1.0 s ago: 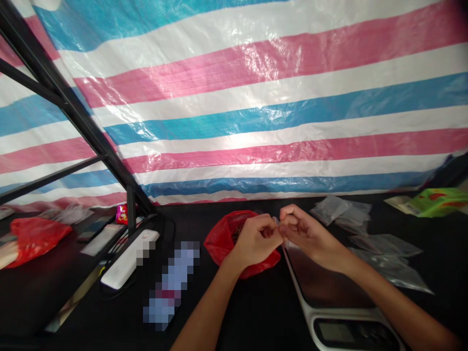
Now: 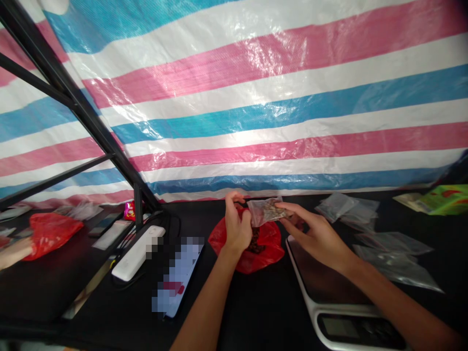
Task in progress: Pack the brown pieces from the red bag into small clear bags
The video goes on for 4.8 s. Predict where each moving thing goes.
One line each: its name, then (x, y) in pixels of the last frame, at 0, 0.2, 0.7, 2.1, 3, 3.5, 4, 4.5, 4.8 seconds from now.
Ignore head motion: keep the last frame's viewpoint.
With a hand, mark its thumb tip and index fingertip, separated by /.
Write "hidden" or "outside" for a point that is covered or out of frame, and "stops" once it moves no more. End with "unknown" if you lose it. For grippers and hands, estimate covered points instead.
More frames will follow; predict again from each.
small clear zip bag: (265, 211) (273, 223) (265, 219) (260, 213) (259, 213) (260, 211) stops
left hand: (250, 213)/(249, 200) (271, 233)/(282, 205) (266, 228)/(273, 196) (265, 221)/(268, 196) (268, 218)/(267, 196) (263, 219)/(265, 193) (263, 217)/(266, 193) (261, 216)/(266, 194) (257, 218)/(267, 194)
right hand: (282, 222)/(274, 206) (280, 228)/(268, 216) (281, 229)/(266, 216) (286, 231)/(269, 206) (287, 232)/(267, 210) (288, 228)/(270, 204) stops

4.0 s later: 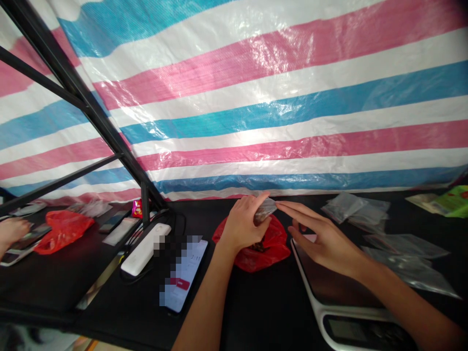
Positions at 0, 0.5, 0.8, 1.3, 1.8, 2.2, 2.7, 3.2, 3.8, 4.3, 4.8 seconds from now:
red plastic bag of brown pieces: (254, 245) (254, 245) (254, 245) (254, 245) (254, 245) (254, 245) (254, 245) (256, 238) (265, 240) (263, 249) (264, 251)
small clear zip bag: (265, 209) (264, 209) (265, 209) (263, 208) (267, 204) (293, 193) (327, 211) stops
left hand: (267, 217)/(270, 193) (265, 216)/(271, 193) (261, 217)/(271, 193) (262, 214)/(270, 193) (263, 215)/(270, 193) (248, 205)/(252, 192) (231, 203)/(235, 202) (232, 204)/(236, 205) (254, 212)/(259, 214) (253, 218)/(259, 218) (260, 221)/(264, 222)
right hand: (293, 228)/(276, 202) (292, 229)/(274, 205) (293, 227)/(274, 204) (293, 228)/(275, 203) (296, 220)/(281, 197) (325, 198)/(311, 188) (295, 232)/(289, 237) (294, 223)/(280, 204) (293, 221)/(294, 227) (290, 226)/(297, 237) (293, 221)/(294, 229)

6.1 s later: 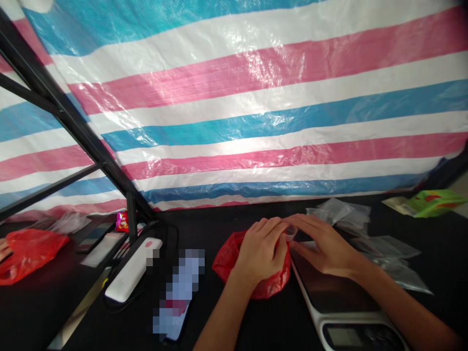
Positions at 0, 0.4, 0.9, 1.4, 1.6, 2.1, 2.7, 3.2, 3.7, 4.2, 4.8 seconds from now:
small clear zip bag: hidden hidden hidden hidden hidden (319, 220) (289, 264) (288, 234) (283, 245) (259, 242) (242, 242)
small clear plastic cup: (290, 232) (299, 220) (307, 220) (313, 217) (305, 222) (320, 211) (311, 228) (318, 222) (306, 245) (300, 242) (259, 255)
left hand: (284, 238)/(292, 226) (266, 232)/(274, 219) (219, 218)/(225, 214) (226, 223)/(234, 218) (230, 225)/(238, 221) (243, 230)/(251, 228) (293, 259)/(287, 228) (269, 238)/(268, 227) (280, 243)/(265, 224) (259, 232)/(245, 213) (237, 277)/(223, 259)
right hand: (292, 242)/(281, 224) (297, 226)/(297, 224) (301, 222)/(305, 227) (309, 219)/(307, 218) (304, 225)/(304, 224) (314, 212)/(310, 209) (312, 217)/(286, 229) (317, 219)/(293, 219) (307, 243)/(285, 241) (296, 243)/(279, 234) (263, 258)/(251, 247)

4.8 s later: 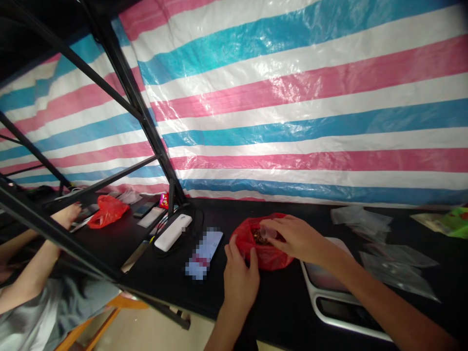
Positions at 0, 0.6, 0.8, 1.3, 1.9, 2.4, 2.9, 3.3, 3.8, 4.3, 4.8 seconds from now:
red plastic bag of brown pieces: (262, 244) (271, 234) (269, 231) (268, 229) (274, 229) stops
small clear zip bag: (256, 218) (247, 222) (248, 220) (245, 218) (258, 225) (261, 232) (260, 229) (261, 231) (261, 232) (251, 225) (259, 230)
small clear plastic cup: (268, 232) (280, 228) (275, 229) (273, 228) (272, 219) (270, 226) (269, 223) (267, 225) (267, 227) (280, 223) (280, 239)
left hand: (250, 249)/(239, 236) (253, 228)/(251, 212) (254, 230)/(253, 213) (250, 222)/(245, 209) (269, 231)/(255, 211) (276, 242)/(260, 215) (277, 240)/(263, 219) (277, 241)/(267, 222) (276, 243)/(269, 225) (257, 221)/(257, 223) (268, 238)/(262, 230)
right hand: (272, 238)/(263, 229) (286, 232)/(279, 228) (281, 231)/(276, 232) (275, 231)/(266, 229) (276, 223)/(269, 218) (269, 231)/(263, 230) (273, 228)/(267, 222) (271, 232)/(267, 227) (271, 236)/(267, 227) (284, 223)/(276, 219) (288, 241)/(280, 240)

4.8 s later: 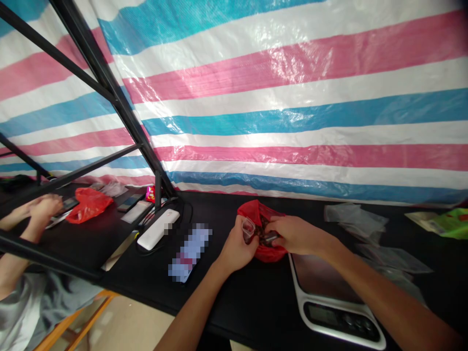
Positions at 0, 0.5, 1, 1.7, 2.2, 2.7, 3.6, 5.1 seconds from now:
small clear zip bag: (248, 229) (239, 226) (247, 226) (250, 235) (247, 233) (248, 234) (241, 225) (244, 228)
small clear plastic cup: (270, 238) (267, 231) (266, 219) (256, 231) (252, 228) (252, 231) (266, 228) (257, 221)
left hand: (257, 238)/(251, 229) (251, 232)/(244, 220) (254, 231)/(253, 227) (263, 236)/(259, 229) (262, 235)/(258, 226) (264, 236)/(259, 224) (248, 232)/(246, 224) (254, 228)/(248, 224)
right hand: (279, 241)/(270, 239) (271, 236)/(262, 235) (273, 222)/(264, 218) (260, 232)/(250, 232) (257, 230)/(243, 222) (260, 230)/(241, 224) (272, 229)/(261, 224) (261, 226)/(252, 217)

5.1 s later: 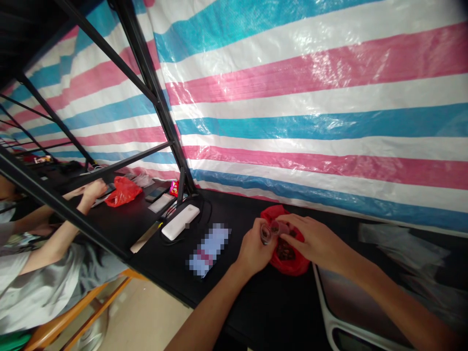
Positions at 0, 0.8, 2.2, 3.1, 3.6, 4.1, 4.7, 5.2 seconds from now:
small clear zip bag: (265, 234) (260, 232) (264, 236) (268, 237) (354, 293) (351, 289) stops
small clear plastic cup: (280, 228) (284, 241) (274, 232) (281, 237) (284, 240) stops
left hand: (276, 236)/(270, 230) (267, 230)/(261, 230) (277, 238)/(273, 232) (280, 245)/(268, 218) (291, 260)/(287, 229) (282, 245)/(280, 224) (263, 226)/(265, 216) (276, 237)/(281, 235)
right hand: (284, 234)/(274, 223) (297, 241)/(282, 237) (281, 236)/(270, 226) (281, 241)/(277, 243) (343, 265)/(352, 272) (362, 242)/(355, 242) (338, 247)/(328, 247) (328, 249)/(326, 250)

